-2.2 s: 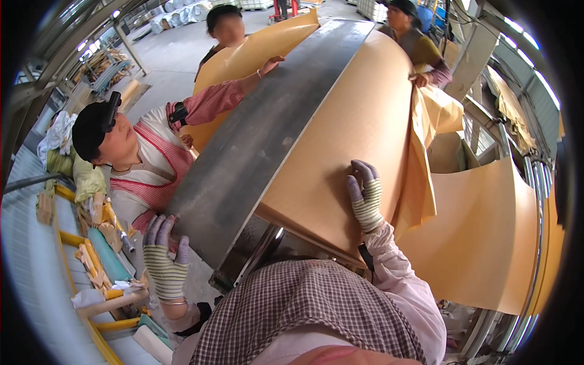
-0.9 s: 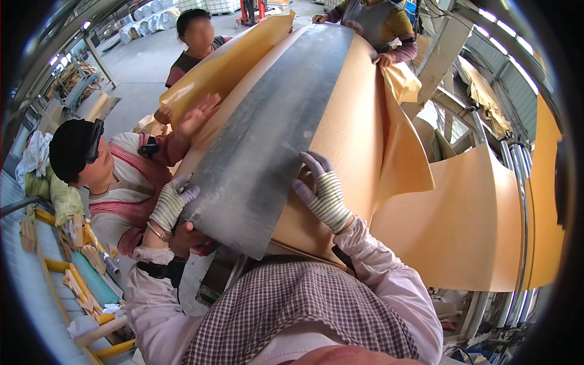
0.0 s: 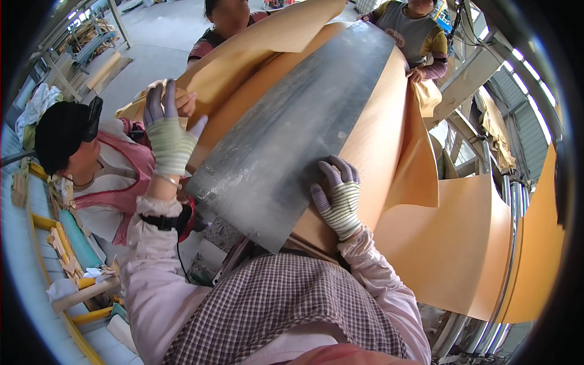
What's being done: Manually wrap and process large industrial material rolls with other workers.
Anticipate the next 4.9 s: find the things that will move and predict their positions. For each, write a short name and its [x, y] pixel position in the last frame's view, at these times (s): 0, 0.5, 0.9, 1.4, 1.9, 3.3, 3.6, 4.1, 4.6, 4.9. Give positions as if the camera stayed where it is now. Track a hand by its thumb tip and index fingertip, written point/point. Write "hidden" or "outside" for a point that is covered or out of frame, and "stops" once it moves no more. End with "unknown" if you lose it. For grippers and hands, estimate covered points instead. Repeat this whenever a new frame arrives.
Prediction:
wide gray metal plate: [292, 128] [303, 134] [283, 198] [277, 217] [277, 239] [277, 239] [277, 239] [277, 239] [251, 246] [241, 233]
tan paper roll end flap: [255, 50] [296, 59] [302, 106] [302, 120] [308, 125] [298, 129] [308, 132] [310, 137] [299, 150] [296, 146]
left hand: [200, 115]/[174, 83] [225, 131]/[225, 114] [246, 178]/[246, 163] [252, 190]/[257, 176] [259, 205]/[265, 193] [270, 222]/[283, 189] [274, 228]/[291, 194] [277, 241]/[285, 197] [237, 236]/[235, 220] [216, 213]/[216, 206]
right hand: [313, 190]/[322, 164] [311, 192]/[322, 162] [311, 194]/[322, 163] [311, 196]/[322, 165] [339, 192]/[354, 175] [352, 183]/[348, 174] [354, 188]/[350, 180] [357, 201]/[355, 194] [341, 206]/[336, 190] [354, 203]/[346, 192]

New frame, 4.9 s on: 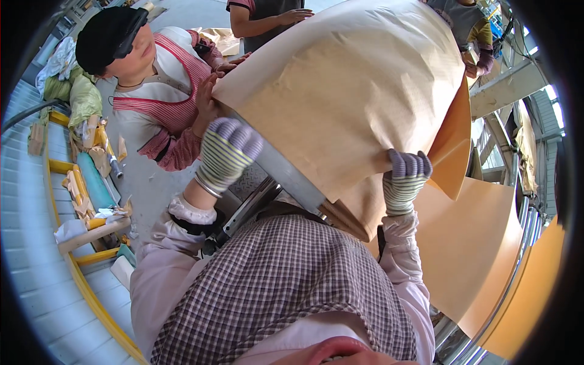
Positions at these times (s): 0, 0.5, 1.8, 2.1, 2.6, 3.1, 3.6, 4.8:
wide gray metal plate: [278, 169] [278, 165] [276, 162] [280, 160] [279, 161] [279, 161] [277, 161] [278, 155]
tan paper roll end flap: [342, 96] [348, 94] [313, 115] [281, 93] [302, 150] [302, 150] [302, 150] hidden
glossy creased tan paper sheet: [452, 141] [452, 141] [404, 38] [401, 39] [377, 70] [385, 79] [382, 96] [320, 82]
left hand: [250, 146]/[253, 137] [253, 139]/[271, 120] [266, 156]/[282, 129] [267, 156]/[285, 132] [267, 150]/[287, 130] [269, 157]/[281, 128] [268, 158]/[280, 123] [261, 143]/[271, 127]
right hand: [395, 164]/[390, 150] [389, 162]/[386, 153] [399, 130]/[400, 100] [333, 134]/[327, 98] [368, 174]/[395, 146] [397, 191]/[402, 180] [392, 209]/[402, 199] [346, 185]/[342, 163]

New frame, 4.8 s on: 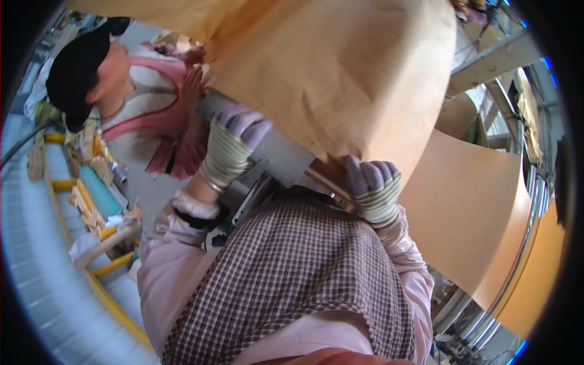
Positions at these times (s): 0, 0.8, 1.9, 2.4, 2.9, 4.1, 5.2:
glossy creased tan paper sheet: [315, 64] [334, 45] [396, 66] stops
long narrow metal blade: hidden hidden hidden hidden hidden outside [315, 71]
left hand: [259, 141]/[268, 124] [264, 135]/[275, 119] [349, 119]/[386, 71] [421, 138]/[458, 122] unknown
right hand: [354, 176]/[349, 155] [339, 184]/[339, 165] unknown

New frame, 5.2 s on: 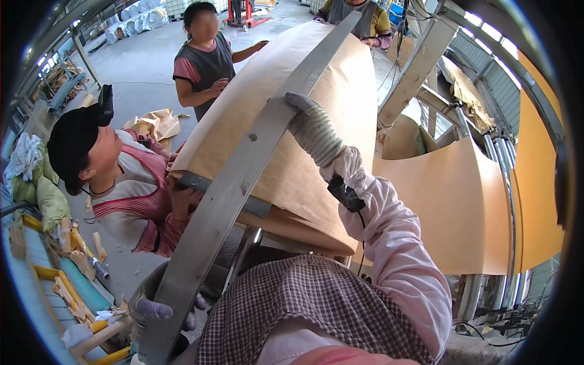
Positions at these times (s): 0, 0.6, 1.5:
long narrow metal blade: [260, 141] [251, 139] [239, 161]
left hand: [164, 310]/[185, 263] [179, 258]/[202, 223] [190, 250]/[207, 222]
right hand: [291, 94]/[282, 95] [283, 86]/[279, 87] [282, 182]/[278, 159]

